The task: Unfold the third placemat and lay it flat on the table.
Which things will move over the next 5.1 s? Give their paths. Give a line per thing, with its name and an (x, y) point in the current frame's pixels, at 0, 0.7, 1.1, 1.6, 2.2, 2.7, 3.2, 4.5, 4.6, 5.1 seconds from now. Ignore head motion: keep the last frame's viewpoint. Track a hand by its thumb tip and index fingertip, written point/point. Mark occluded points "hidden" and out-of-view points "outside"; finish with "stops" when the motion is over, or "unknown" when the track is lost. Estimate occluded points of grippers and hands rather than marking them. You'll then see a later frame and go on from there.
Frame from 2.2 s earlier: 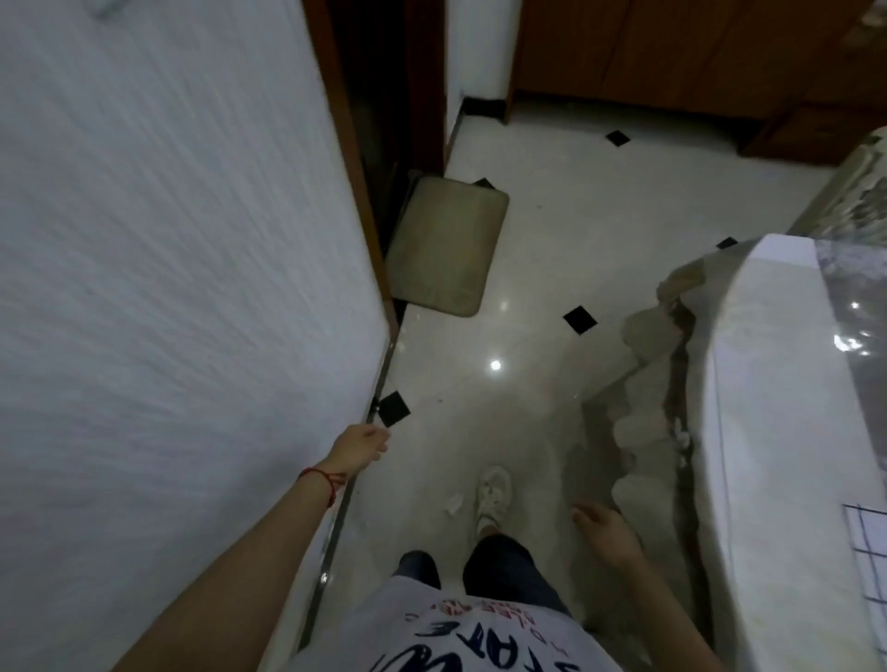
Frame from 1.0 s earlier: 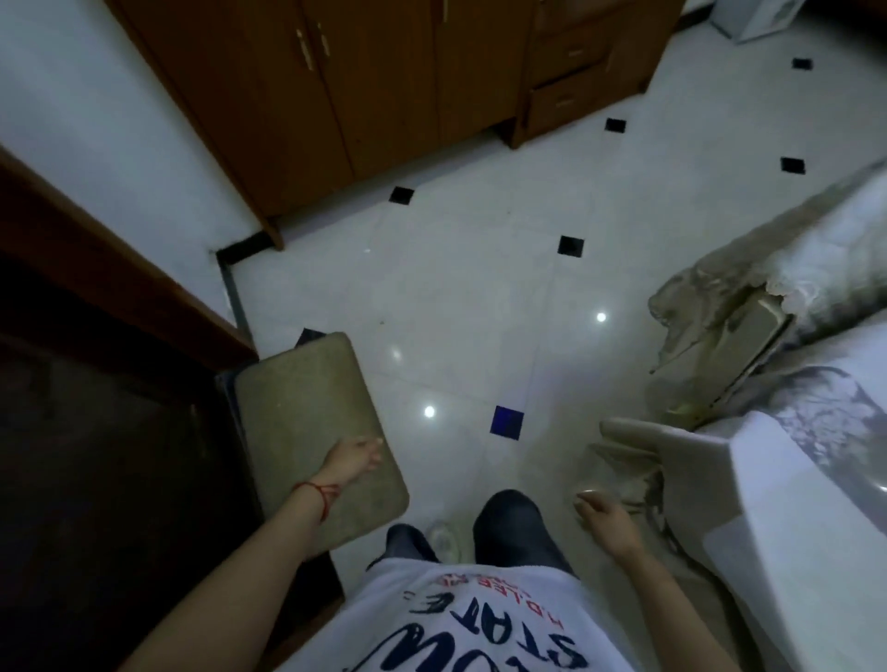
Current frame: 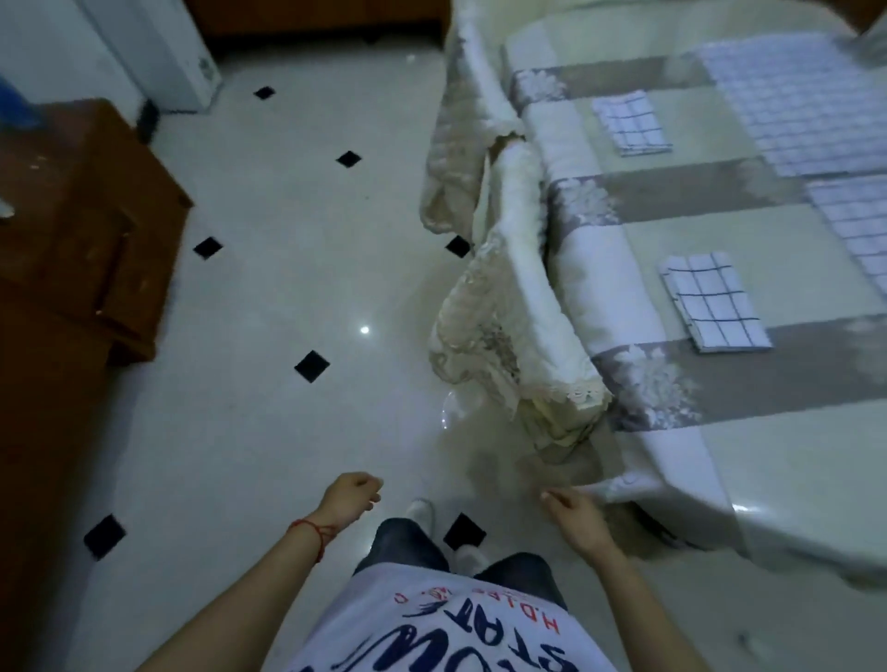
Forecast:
white placemat with black grid: (715, 302) (715, 302) (715, 302) (699, 314) (722, 300) (832, 309) (879, 276) outside outside outside
left hand: (379, 481)/(383, 491) (565, 285)/(585, 290) (683, 239)/(681, 242) (684, 269)/(693, 255) (718, 250)/(718, 242) (817, 270)/(825, 272) (845, 275)/(845, 272) outside outside outside
right hand: (543, 497)/(539, 494) (705, 415)/(698, 401) (780, 351)/(775, 352) (741, 334)/(773, 350) (741, 343)/(737, 346) (834, 300)/(824, 301) (871, 258)/(856, 270) outside outside outside

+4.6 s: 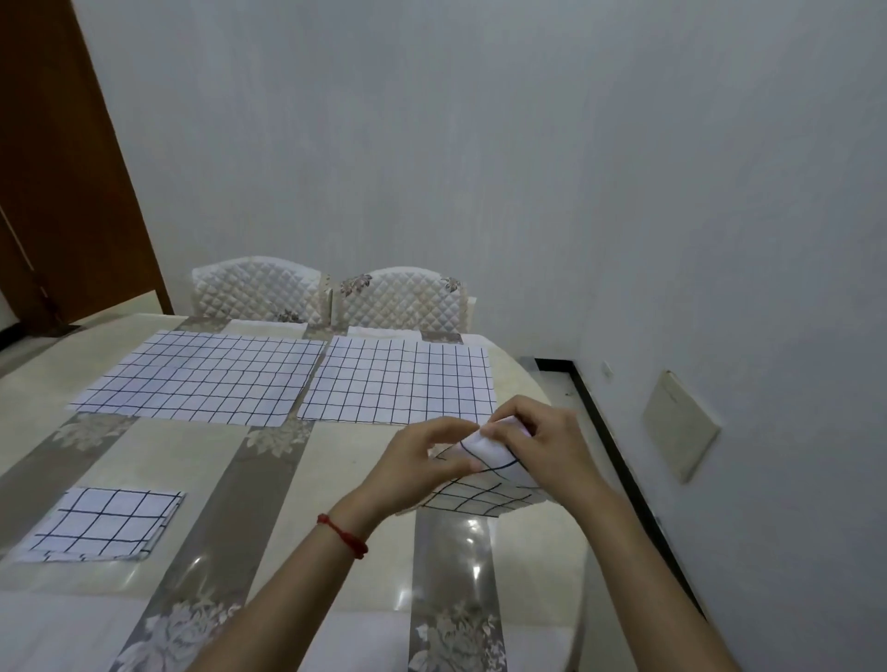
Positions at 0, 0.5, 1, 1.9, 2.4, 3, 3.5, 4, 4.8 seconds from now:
white placemat with black grid: (484, 474) (454, 467) (506, 485) (456, 445) (454, 450) (431, 479) (428, 485) (425, 516) (407, 452)
left hand: (480, 460)/(484, 437) (420, 387)/(416, 410) (485, 436)/(486, 422) (347, 382)/(350, 401) (337, 368)/(349, 380) (422, 382)/(418, 415) (436, 382)/(433, 412) (440, 392)/(433, 421) (291, 390)/(288, 399)
right hand: (482, 426)/(488, 433) (528, 454)/(554, 476) (486, 422)/(487, 413) (581, 398)/(604, 430) (597, 395)/(598, 408) (463, 408)/(472, 377) (462, 395)/(460, 395) (444, 403)/(431, 382) (516, 371)/(515, 369)

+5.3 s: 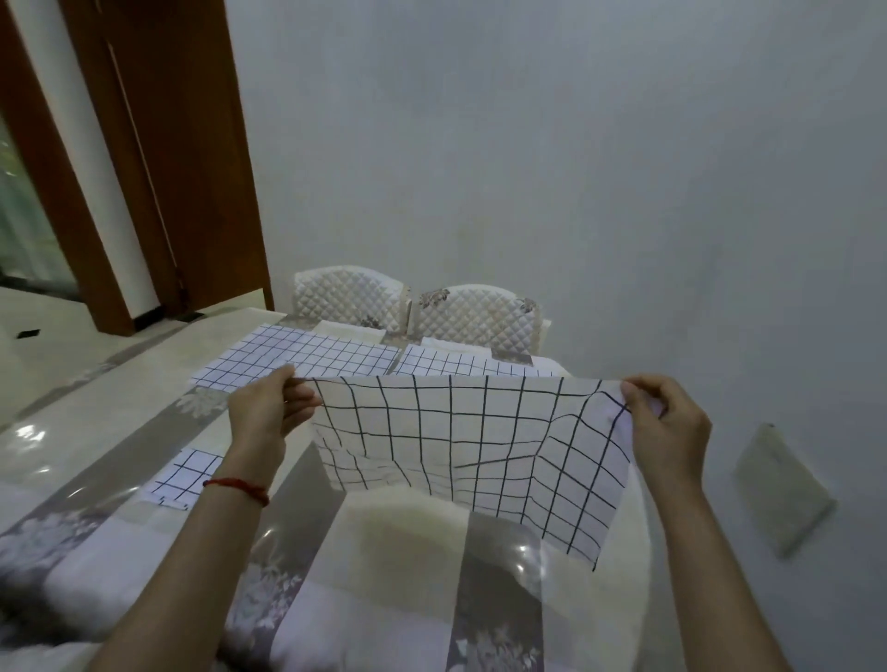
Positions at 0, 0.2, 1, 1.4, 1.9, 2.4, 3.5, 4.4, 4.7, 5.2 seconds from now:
white placemat with black grid: (464, 457) (461, 460) (430, 518) (432, 522) (434, 524) (430, 512) (428, 524) stops
left hand: (291, 365)/(299, 378) (290, 341)/(302, 355) (363, 419)/(368, 423) (339, 466)/(331, 474) (332, 486)/(333, 488) (337, 481)/(331, 471) (410, 514)/(400, 502) (416, 533)/(408, 505) (415, 534)/(407, 501) (455, 533)/(461, 512)
right hand: (625, 387)/(620, 383) (625, 377)/(622, 373) (544, 457)/(541, 459) (539, 476)/(549, 475) (544, 506)/(555, 489) (541, 499)/(557, 476) (436, 512)/(447, 487) (449, 491)/(463, 469) (493, 524)/(513, 504) (472, 534)/(488, 507)

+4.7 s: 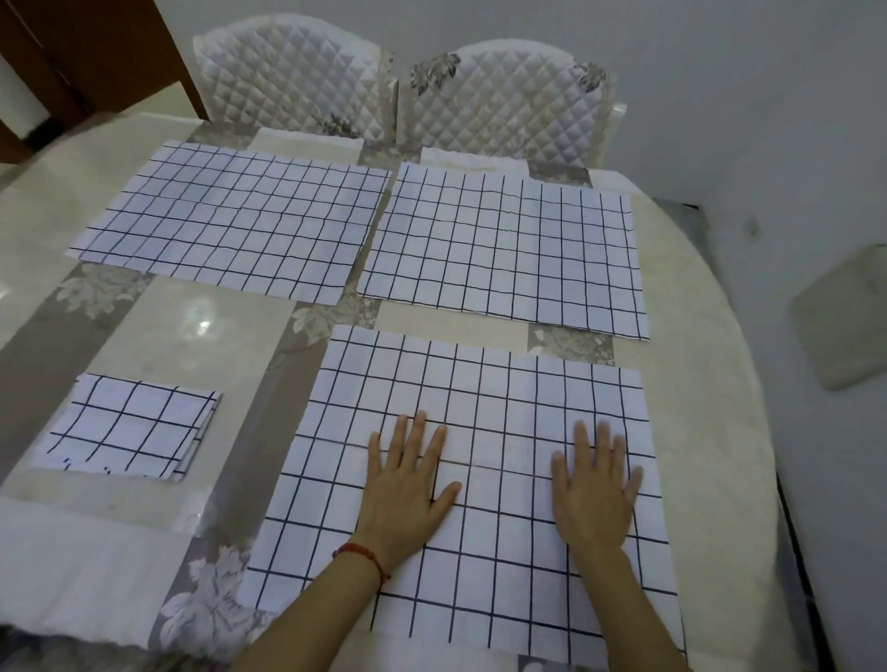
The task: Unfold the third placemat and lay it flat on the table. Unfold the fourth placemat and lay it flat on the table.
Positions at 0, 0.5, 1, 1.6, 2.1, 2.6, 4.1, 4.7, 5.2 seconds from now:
white placemat with black grid: (127, 427) (127, 427) (127, 427) (127, 427) (127, 427) (127, 427) (87, 479) (47, 618) (45, 539)
left hand: (454, 478)/(435, 426) (511, 476)/(514, 437) (497, 435)/(498, 395) (423, 469)/(416, 426) (238, 537)/(236, 505) (134, 508)/(133, 463) outside outside outside
right hand: (562, 453)/(587, 421) (533, 470)/(553, 431) (535, 470)/(553, 431) (524, 481)/(536, 450) (382, 526)/(384, 494) (220, 471)/(236, 465) (111, 454)/(81, 548) outside outside

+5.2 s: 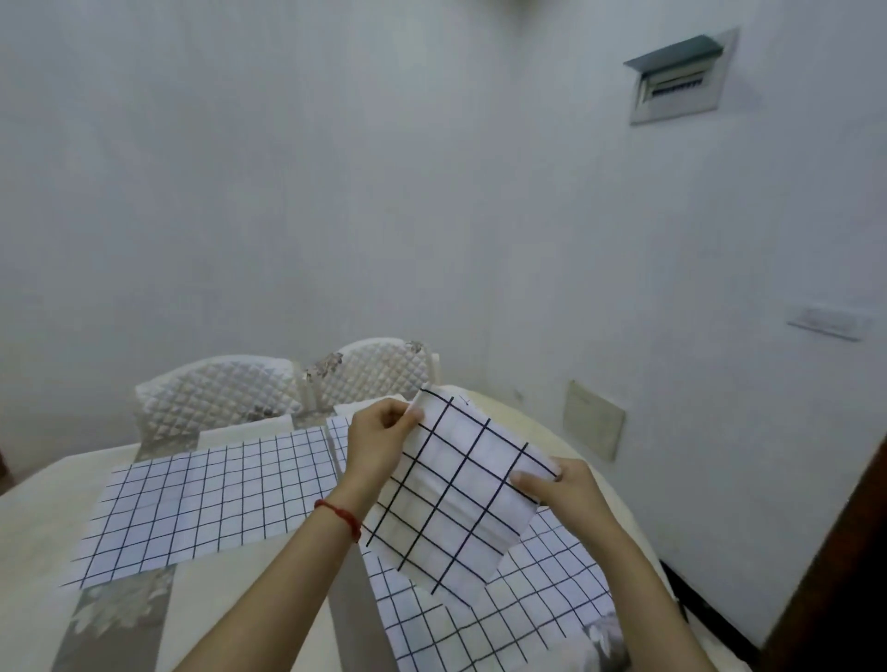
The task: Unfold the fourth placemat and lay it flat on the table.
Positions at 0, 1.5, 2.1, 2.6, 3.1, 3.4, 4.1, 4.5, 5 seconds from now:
white placemat with black grid: (450, 493) (476, 511) (487, 521) (490, 523) (469, 516) (405, 490) (250, 556) (189, 597) (186, 652)
left hand: (420, 407)/(422, 418) (455, 436)/(467, 443) (376, 426)/(364, 415) (485, 418)/(476, 427) (428, 396)/(434, 409) (321, 376)/(330, 381) (6, 485)/(25, 493) outside (8, 600)/(15, 607)
right hand: (510, 473)/(524, 490) (496, 427)/(491, 444) (520, 399)/(521, 406) (478, 411)/(490, 421) (488, 416)/(499, 413) (506, 418)/(498, 415) (417, 407)/(421, 417) (358, 409)/(365, 420) (337, 501)/(342, 514)

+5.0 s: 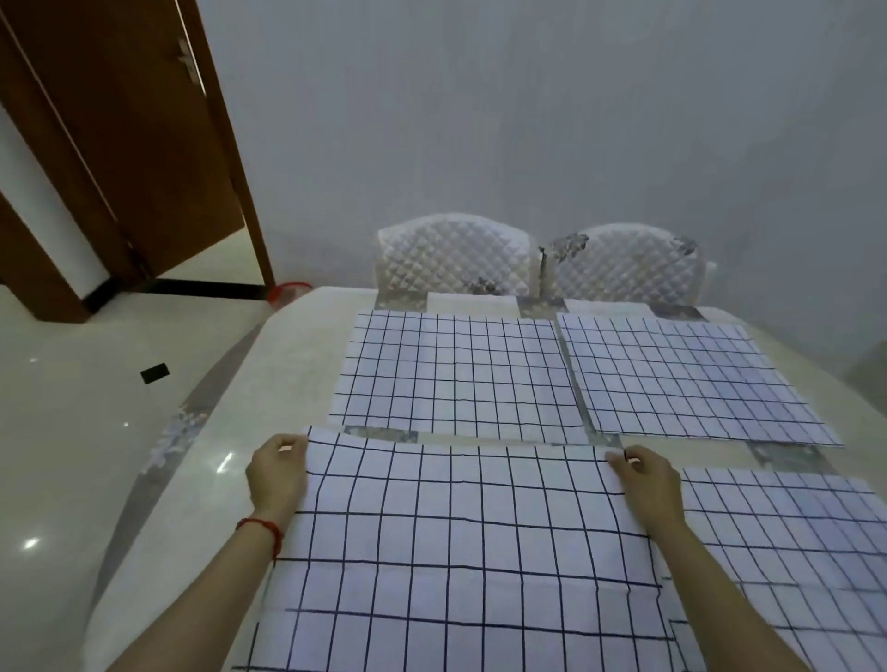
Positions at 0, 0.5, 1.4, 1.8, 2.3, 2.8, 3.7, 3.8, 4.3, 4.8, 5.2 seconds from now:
left hand: (300, 435)/(304, 442) (315, 459)/(317, 469) (375, 459)/(369, 448) (442, 512)/(430, 505) (449, 520)/(435, 488) (512, 604)/(501, 563) (419, 502)/(403, 465) (414, 509)/(400, 470) (460, 622)/(451, 584) unknown
right hand: (608, 450)/(612, 468) (589, 472)/(593, 487) (536, 458)/(545, 450) (464, 495)/(470, 461) (475, 544)/(490, 504) (527, 562)/(551, 525) (527, 562)/(548, 523) (529, 561)/(547, 525) (582, 665)/(575, 615) unknown

